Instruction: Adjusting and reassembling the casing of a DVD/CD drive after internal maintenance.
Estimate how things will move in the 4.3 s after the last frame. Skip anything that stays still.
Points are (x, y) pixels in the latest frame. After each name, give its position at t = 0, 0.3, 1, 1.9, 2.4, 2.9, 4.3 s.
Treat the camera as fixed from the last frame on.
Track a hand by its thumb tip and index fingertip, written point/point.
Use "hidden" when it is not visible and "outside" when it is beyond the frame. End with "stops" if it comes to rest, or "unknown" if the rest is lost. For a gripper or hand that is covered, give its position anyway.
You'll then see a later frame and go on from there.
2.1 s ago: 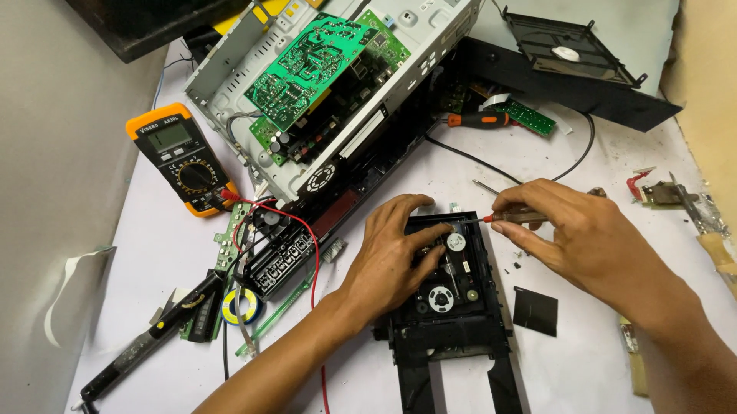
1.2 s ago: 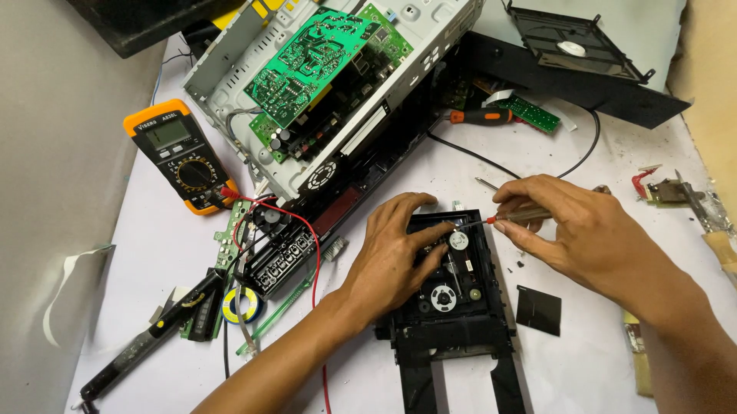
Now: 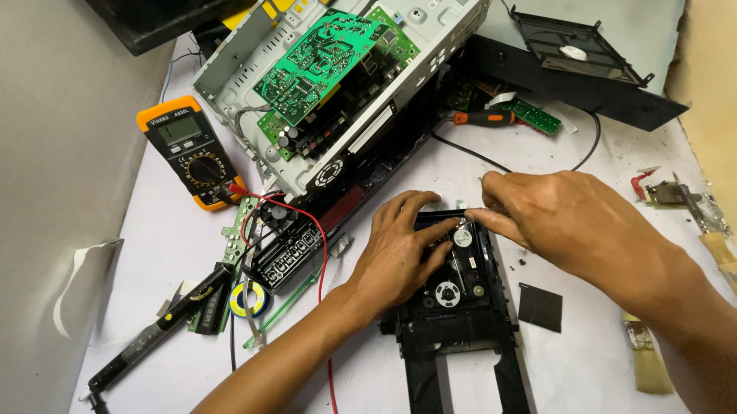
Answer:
small screwdriver with clear handle and red collar: (474, 216) (482, 212) (474, 208) (480, 213) (489, 207) (492, 206) (487, 211)
left hand: (451, 244)/(457, 220) (451, 244)/(456, 217) (449, 244)/(442, 207) (430, 231)/(440, 219) (416, 226)/(423, 213) (423, 229)/(427, 209) (418, 249)/(414, 208)
right hand: (473, 220)/(518, 213) (480, 226)/(492, 206) (470, 219)/(495, 207) (473, 203)/(512, 210) (485, 222)/(488, 208) (482, 217)/(497, 202) (476, 213)/(504, 207)

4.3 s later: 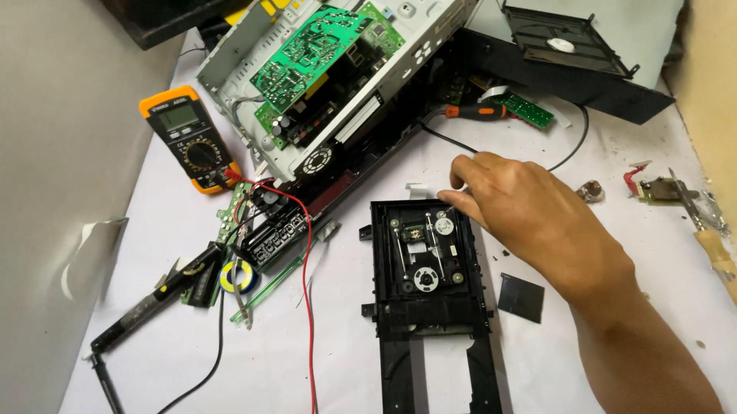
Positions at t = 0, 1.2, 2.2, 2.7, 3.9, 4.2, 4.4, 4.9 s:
small screwdriver with clear handle and red collar: (457, 201) (453, 207) (450, 205) (442, 212) (459, 203) (454, 202) (459, 203) (456, 208)
right hand: (448, 203)/(473, 198) (457, 215)/(484, 206) (456, 213)/(477, 201) (501, 187)/(480, 208) (449, 211)/(487, 205) (447, 209)/(484, 202) (454, 206)/(494, 203) (469, 208)/(479, 200)

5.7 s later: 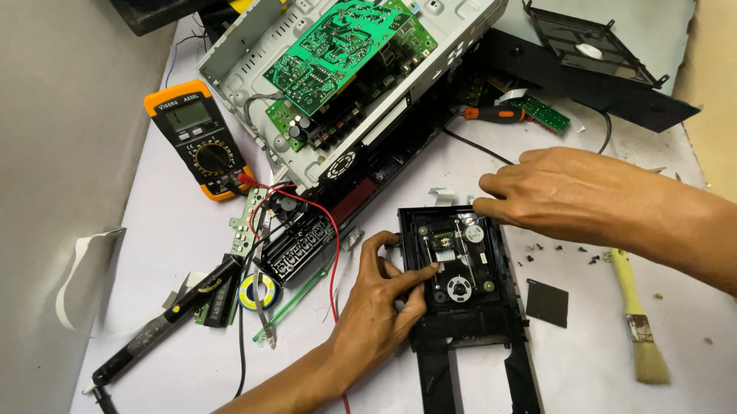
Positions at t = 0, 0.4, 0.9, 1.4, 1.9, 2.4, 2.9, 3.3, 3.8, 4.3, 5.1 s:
small screwdriver with clear handle and red collar: (479, 214) (486, 212) hidden hidden hidden (507, 204) (502, 209) (483, 218) (487, 210) (480, 219) (561, 218)
left hand: (417, 286)/(435, 270) (417, 288)/(433, 270) (419, 287)/(430, 266) (421, 278)/(413, 230) (423, 283)/(435, 258) stops
right hand: (533, 201)/(512, 212) (484, 209)/(526, 211) (506, 220)/(521, 220) (511, 202)/(490, 215) (527, 203)/(504, 218) (499, 217)/(505, 193) (497, 198)/(552, 210) (521, 207)/(517, 221) (484, 205)/(532, 216) (505, 214)/(517, 220) (558, 220)/(550, 213)

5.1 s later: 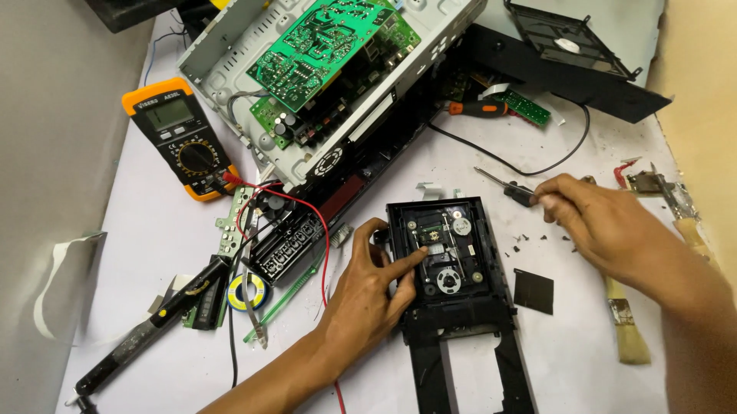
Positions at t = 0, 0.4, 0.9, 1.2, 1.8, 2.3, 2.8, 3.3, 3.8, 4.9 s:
small screwdriver with clear handle and red collar: (546, 208) (537, 229) (554, 230) (478, 272) (441, 279) (443, 282) (445, 285) (442, 287) (487, 277) (483, 284)
left hand: (411, 275)/(423, 250) (418, 271)/(423, 241) (406, 261)/(409, 238) (404, 259)/(404, 234) (392, 254)/(390, 228) (392, 255)/(392, 229) (394, 255)/(394, 231) (395, 256)/(397, 233) (412, 284)/(421, 278) (412, 290)/(434, 283)
right hand: (543, 210)/(535, 204) (530, 241)/(521, 230) (524, 241)/(516, 232) (464, 291)/(452, 279) (433, 295)/(430, 280) (435, 294)/(439, 277) (437, 296)/(437, 279) (435, 293)/(441, 278) (492, 298)/(480, 263) (483, 297)/(475, 278)

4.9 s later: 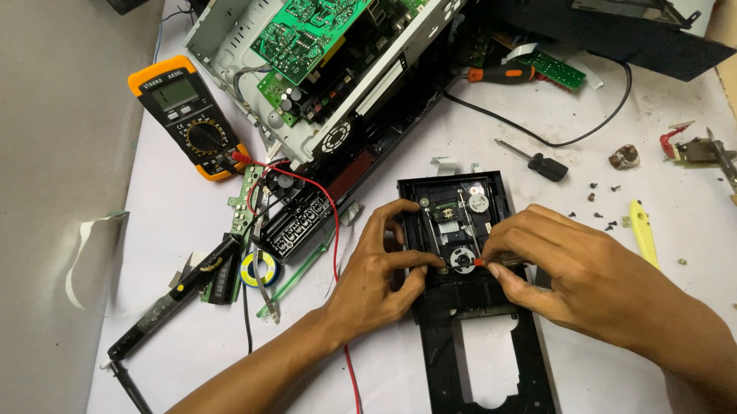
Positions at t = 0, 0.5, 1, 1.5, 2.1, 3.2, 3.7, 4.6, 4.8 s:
small screwdriver with clear handle and red collar: (493, 263) hidden hidden hidden hidden hidden hidden (463, 251) (465, 259)
left hand: (420, 269)/(443, 262) (420, 269)/(443, 262) (423, 266)/(435, 253) (422, 266)/(440, 247) (423, 262)/(434, 243) (462, 275)/(453, 256) (463, 272)/(451, 264) (409, 254)/(427, 262) (391, 259)/(431, 265)
right hand: (492, 277)/(485, 257) (501, 264)/(467, 273) (494, 270)/(455, 280) (490, 266)/(471, 266) (492, 257)/(463, 262) (452, 285)/(470, 269) (447, 277)/(478, 260) (457, 263)/(509, 259) (465, 270)/(473, 253)

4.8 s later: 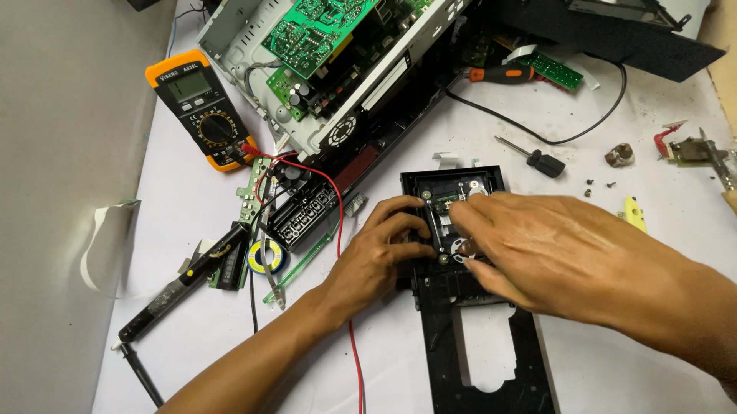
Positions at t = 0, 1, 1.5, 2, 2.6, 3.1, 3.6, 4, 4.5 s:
small screwdriver with clear handle and red collar: (468, 246) (465, 247) (470, 250) (468, 250) (457, 256) (454, 260) hidden hidden hidden
left hand: (396, 248)/(434, 254) (408, 250)/(439, 258) (402, 246)/(439, 255) (404, 251)/(446, 258) (393, 253)/(445, 259) (393, 256)/(445, 258) (403, 254)/(444, 260) (404, 251)/(447, 260) (417, 258)/(449, 261)
right hand: (468, 256)/(475, 240) (462, 260)/(473, 245) (466, 265)/(485, 256) (470, 257)/(485, 248) (486, 262)/(480, 261) (466, 262)/(473, 259) (509, 247)/(486, 263) (502, 249)/(480, 258) (498, 248)/(482, 267)

